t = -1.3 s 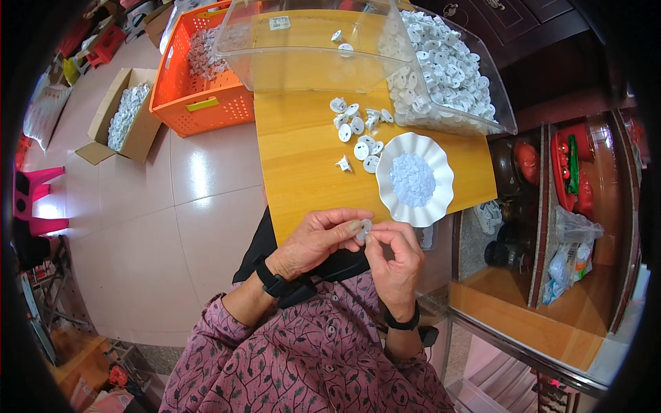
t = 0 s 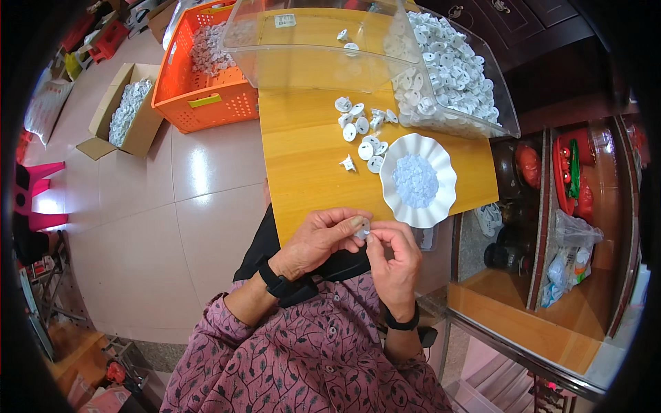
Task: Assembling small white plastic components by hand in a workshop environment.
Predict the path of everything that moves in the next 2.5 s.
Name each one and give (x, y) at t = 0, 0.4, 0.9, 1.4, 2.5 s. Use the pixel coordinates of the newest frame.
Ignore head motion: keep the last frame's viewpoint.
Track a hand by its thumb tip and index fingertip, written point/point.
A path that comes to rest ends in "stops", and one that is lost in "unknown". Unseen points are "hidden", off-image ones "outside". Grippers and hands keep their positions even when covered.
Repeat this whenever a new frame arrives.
white plastic disc component: (362, 230) (363, 233) (362, 228) (354, 119) (332, 43)
left hand: (354, 219)/(369, 217) (358, 223)/(371, 218) (354, 218)/(368, 215) (354, 106)/(361, 110) (356, 167)/(348, 151)
right hand: (372, 237)/(376, 232) (371, 234)/(375, 232) (371, 234)/(373, 232) (398, 228)/(401, 220) (393, 222)/(399, 212)

